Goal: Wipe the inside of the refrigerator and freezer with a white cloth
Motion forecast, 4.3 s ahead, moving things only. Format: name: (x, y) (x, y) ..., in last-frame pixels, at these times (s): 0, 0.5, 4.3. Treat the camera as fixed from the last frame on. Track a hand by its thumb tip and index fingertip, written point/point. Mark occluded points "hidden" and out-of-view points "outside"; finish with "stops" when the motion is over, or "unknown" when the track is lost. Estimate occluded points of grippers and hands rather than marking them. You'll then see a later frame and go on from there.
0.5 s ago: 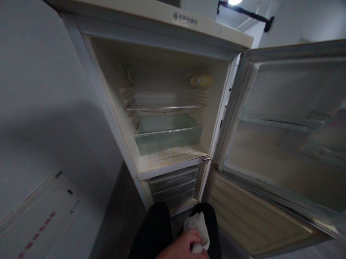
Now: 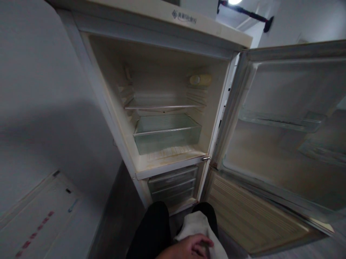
white cloth: (199, 232) (204, 235) (245, 127)
refrigerator door with clear shelves: (289, 129) (289, 129) (322, 131)
left hand: outside/(212, 247) outside/(205, 232) (246, 187)/(241, 179)

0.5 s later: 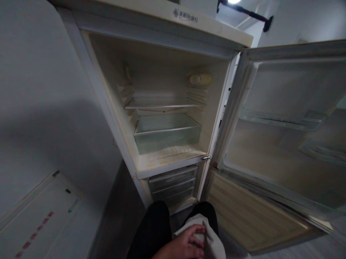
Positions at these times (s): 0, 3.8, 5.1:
white cloth: (204, 234) (246, 127) (239, 116)
refrigerator door with clear shelves: (289, 129) (321, 130) (320, 136)
left hand: outside/(206, 231) (246, 186)/(241, 178) (245, 186)/(241, 177)
right hand: (200, 254)/(205, 241) (245, 114)/(249, 116) (240, 105)/(240, 114)

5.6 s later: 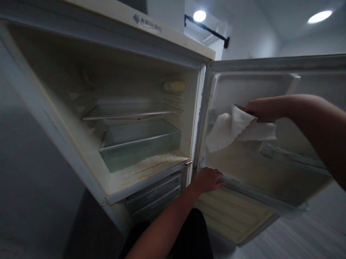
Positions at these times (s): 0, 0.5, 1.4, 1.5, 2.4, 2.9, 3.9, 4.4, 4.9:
white cloth: hidden hidden (222, 125) (230, 125) (240, 129) (236, 98) (250, 97) (233, 96) hidden

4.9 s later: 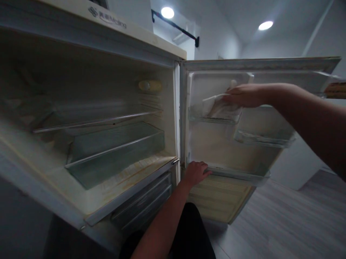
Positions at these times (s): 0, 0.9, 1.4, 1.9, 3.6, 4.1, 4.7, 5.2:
white cloth: hidden hidden hidden hidden (265, 80) (258, 88) (259, 83) (253, 100)
refrigerator door with clear shelves: (241, 122) (239, 122) (239, 126) (241, 127) (229, 121) stops
left hand: (211, 174)/(205, 170) (208, 174)/(205, 169) (202, 178)/(200, 172) (202, 178)/(200, 172) (211, 171)/(204, 170) (211, 171)/(204, 170) (210, 170)/(205, 169) (207, 173)/(201, 172)

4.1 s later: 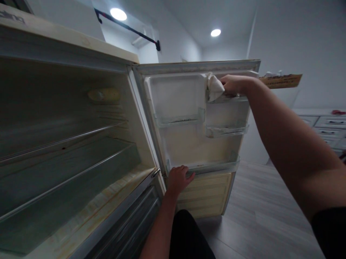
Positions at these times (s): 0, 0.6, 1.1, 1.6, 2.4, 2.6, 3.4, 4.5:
white cloth: (215, 87) (215, 82) (212, 99) (224, 100) (229, 100) (245, 101) (236, 119) (216, 147)
refrigerator door with clear shelves: (199, 119) (199, 121) (201, 121) (204, 121) (204, 120) (204, 120) (206, 118) (202, 120)
left hand: (193, 174)/(187, 174) (192, 173)/(187, 173) (189, 177)/(184, 177) (188, 179)/(183, 180) stops
right hand: (218, 94)/(217, 95) (218, 83)/(219, 83) (215, 109)/(212, 102) (229, 102)/(228, 97) (235, 107)/(225, 88) (253, 108)/(245, 87) (234, 121)/(228, 124) (204, 167)/(202, 141)

